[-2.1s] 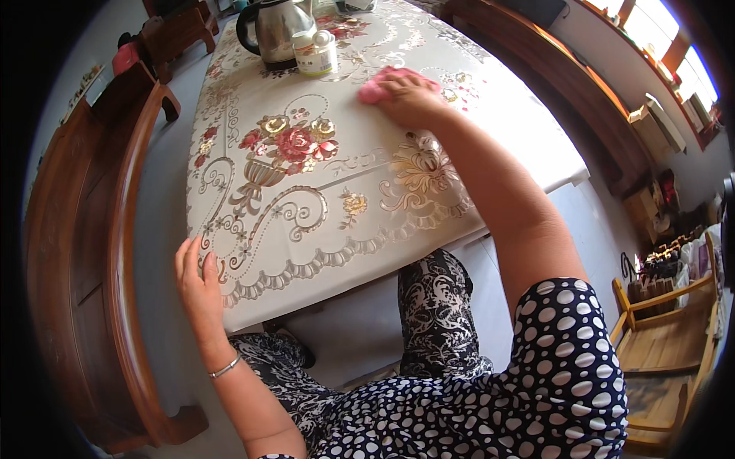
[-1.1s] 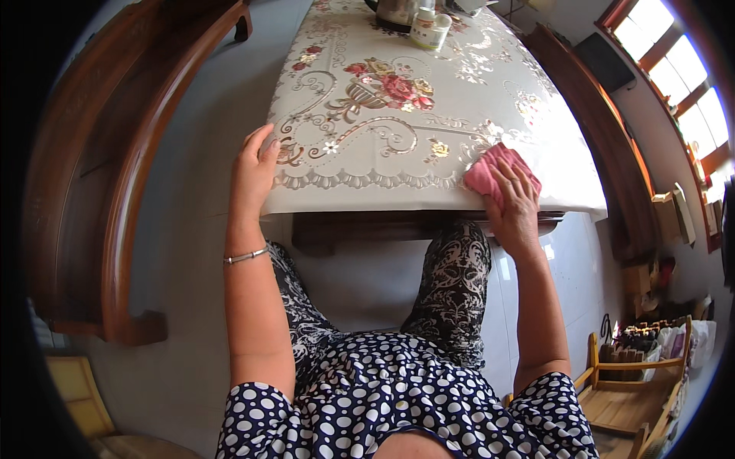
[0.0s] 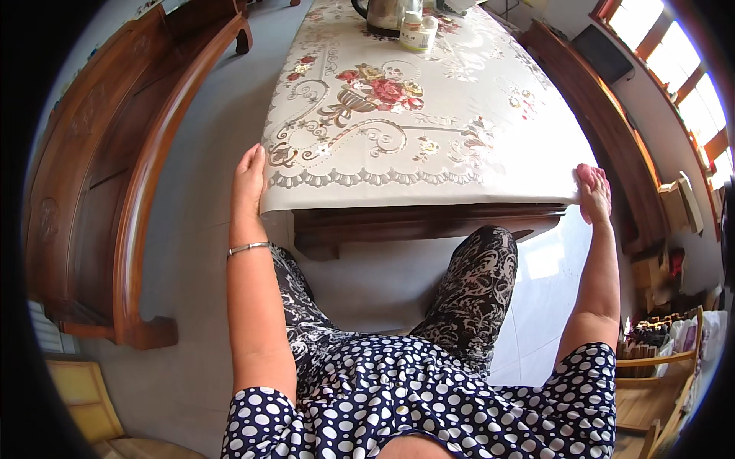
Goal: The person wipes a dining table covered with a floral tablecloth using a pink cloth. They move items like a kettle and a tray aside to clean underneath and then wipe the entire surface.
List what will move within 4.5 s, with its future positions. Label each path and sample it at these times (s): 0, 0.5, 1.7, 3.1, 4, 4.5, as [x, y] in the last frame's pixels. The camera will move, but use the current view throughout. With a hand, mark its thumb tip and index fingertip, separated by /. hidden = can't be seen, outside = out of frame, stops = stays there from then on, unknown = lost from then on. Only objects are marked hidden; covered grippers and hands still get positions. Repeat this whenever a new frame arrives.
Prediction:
pink cloth: [590, 181] [444, 108] [592, 162] [372, 44] [339, 156] [317, 68]
left hand: [261, 147]/[264, 144] [260, 145]/[265, 142] [260, 153]/[262, 146] [271, 162]/[264, 148] stops
right hand: [580, 180]/[589, 167] [429, 127]/[429, 101] [580, 159]/[589, 150] [361, 55]/[363, 39] [344, 183]/[320, 155] [310, 86]/[305, 67]

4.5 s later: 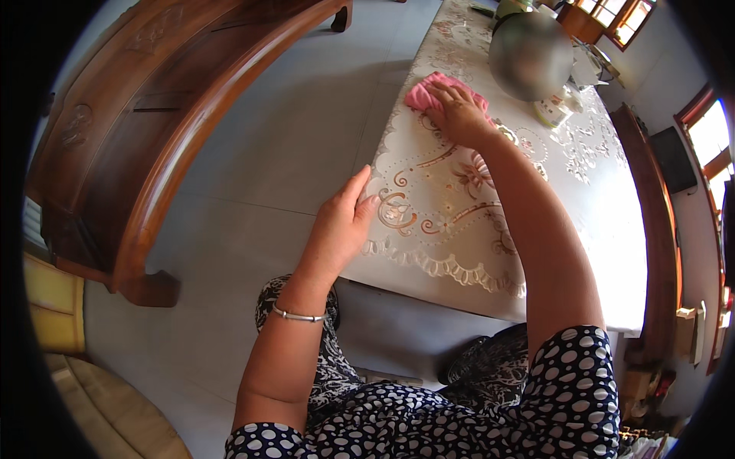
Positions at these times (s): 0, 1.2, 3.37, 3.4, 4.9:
pink cloth: [442, 96] [390, 232] [415, 93] [421, 82] [409, 215]
left hand: [376, 197]/[367, 169] [340, 169]/[329, 149] [353, 187]/[338, 153] [349, 186]/[335, 152] [323, 157]/[318, 142]
right hand: [429, 114]/[428, 88] [391, 270]/[369, 232] [403, 110]/[402, 85] [404, 101]/[404, 78] [415, 258]/[399, 221]

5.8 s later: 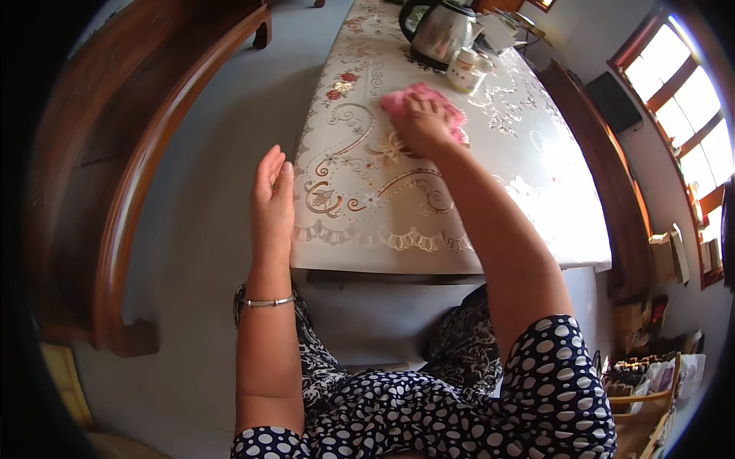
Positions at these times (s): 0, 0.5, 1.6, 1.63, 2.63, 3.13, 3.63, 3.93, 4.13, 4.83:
pink cloth: [423, 109] [450, 160] [518, 227] [493, 226] [560, 195] [580, 205] [377, 143] [392, 121] [483, 120] [595, 234]
left hand: [287, 163]/[280, 148] [279, 166]/[278, 155] [288, 167]/[286, 154] [288, 167]/[286, 154] [260, 171]/[261, 162] [269, 177]/[270, 166] [277, 177]/[277, 168] [289, 178]/[286, 169] stops
right hand: [401, 124]/[408, 102] [441, 191]/[437, 157] [500, 252]/[507, 223] [484, 255]/[490, 223] [549, 201]/[557, 184] [563, 198]/[573, 189] [352, 177]/[348, 141] [371, 143]/[368, 116] [465, 127]/[466, 111] [588, 230]/[594, 221]

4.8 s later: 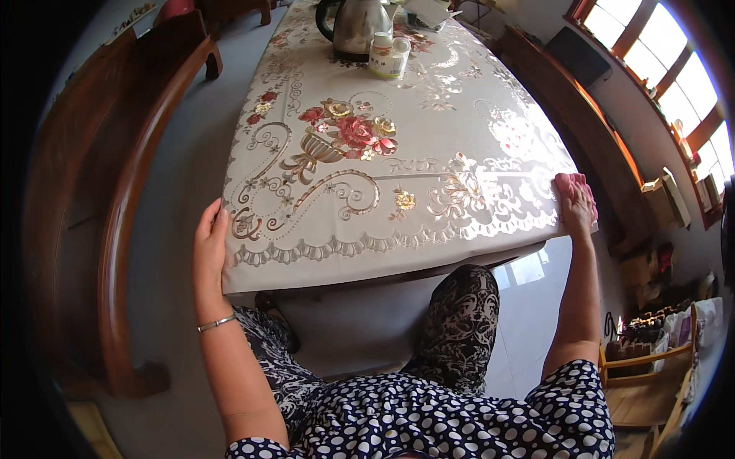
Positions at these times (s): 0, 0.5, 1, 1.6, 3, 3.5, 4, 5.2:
pink cloth: [574, 195] [466, 201] [326, 202] [407, 188] [423, 212] [422, 213] [422, 215] [427, 203]
steel kettle with black handle: [358, 26] [358, 26] [358, 26] [358, 26] [362, 28] [395, 26] [397, 28] [414, 26]
left hand: [223, 209]/[223, 200] [224, 212]/[228, 203] [188, 219]/[189, 208] [361, 86]/[340, 69] [355, 38]/[341, 38] [396, 47]/[372, 37] [391, 48]/[367, 40] [255, 136]/[249, 109]
right hand: [565, 192]/[571, 181] [455, 232]/[457, 201] [318, 241]/[299, 207] [396, 230]/[380, 195] [435, 256]/[413, 225] [434, 255]/[412, 224] [436, 257]/[414, 227] [415, 248]/[405, 212]

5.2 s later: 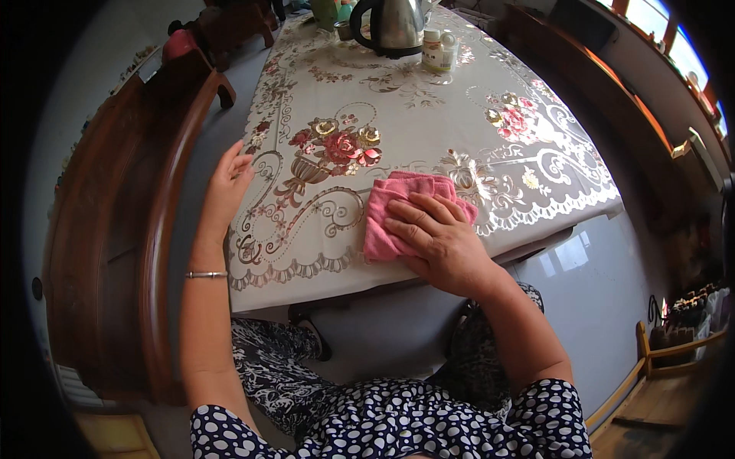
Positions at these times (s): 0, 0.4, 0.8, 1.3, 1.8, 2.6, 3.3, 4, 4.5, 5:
pink cloth: [413, 211] [460, 176] [599, 172] [434, 119] [271, 251] [597, 177] [288, 264] [456, 132] [599, 161] [346, 127]
left hand: [250, 170]/[243, 146] [248, 231]/[242, 210] [248, 231]/[243, 210] [252, 231]/[245, 210] [215, 227]/[229, 215] [200, 235]/[217, 225] [203, 237]/[226, 225] [214, 223]/[233, 217] stops
right hand: [408, 259]/[390, 224] [454, 203]/[454, 174] [586, 174]/[600, 163] [412, 137]/[425, 110] [282, 287]/[256, 263] [587, 183]/[598, 170] [294, 300]/[267, 277] [457, 154]/[453, 134] [583, 158]/[595, 151] [338, 154]/[337, 130]

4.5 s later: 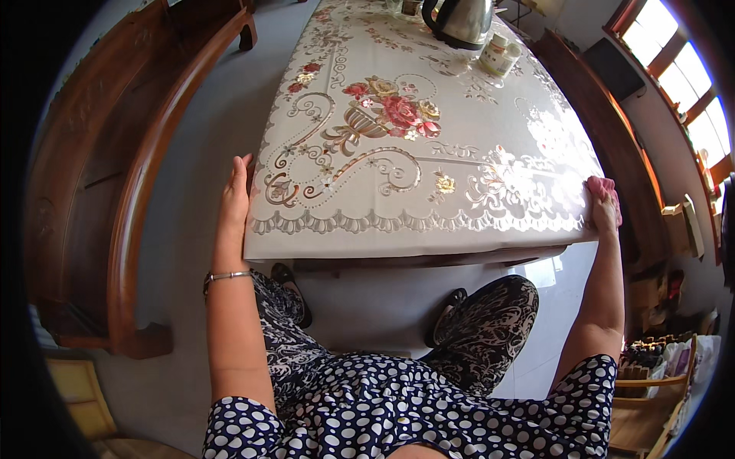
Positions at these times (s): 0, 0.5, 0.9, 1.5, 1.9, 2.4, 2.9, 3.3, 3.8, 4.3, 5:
pink cloth: [604, 195] [402, 94] [311, 84] [496, 90] [592, 171] [582, 185] [428, 188] [370, 162] [586, 186] [566, 173] [354, 148]
left hand: [235, 158]/[251, 156] [234, 157]/[256, 156] [241, 154]/[258, 155] [238, 152]/[256, 151] [239, 153]/[254, 152] [231, 154]/[251, 152] [222, 164]/[243, 161] [234, 156]/[254, 158] [236, 158]/[244, 167] [234, 157]/[248, 157] [219, 163]/[237, 161]
right hand: [592, 189]/[602, 186] [387, 117]/[390, 93] [297, 100]/[296, 83] [491, 101]/[494, 89] [582, 167]/[590, 163] [572, 187]/[583, 178] [412, 221]/[415, 185] [357, 189]/[354, 161] [579, 188]/[589, 179] [551, 171]/[564, 159] [343, 173]/[337, 143]

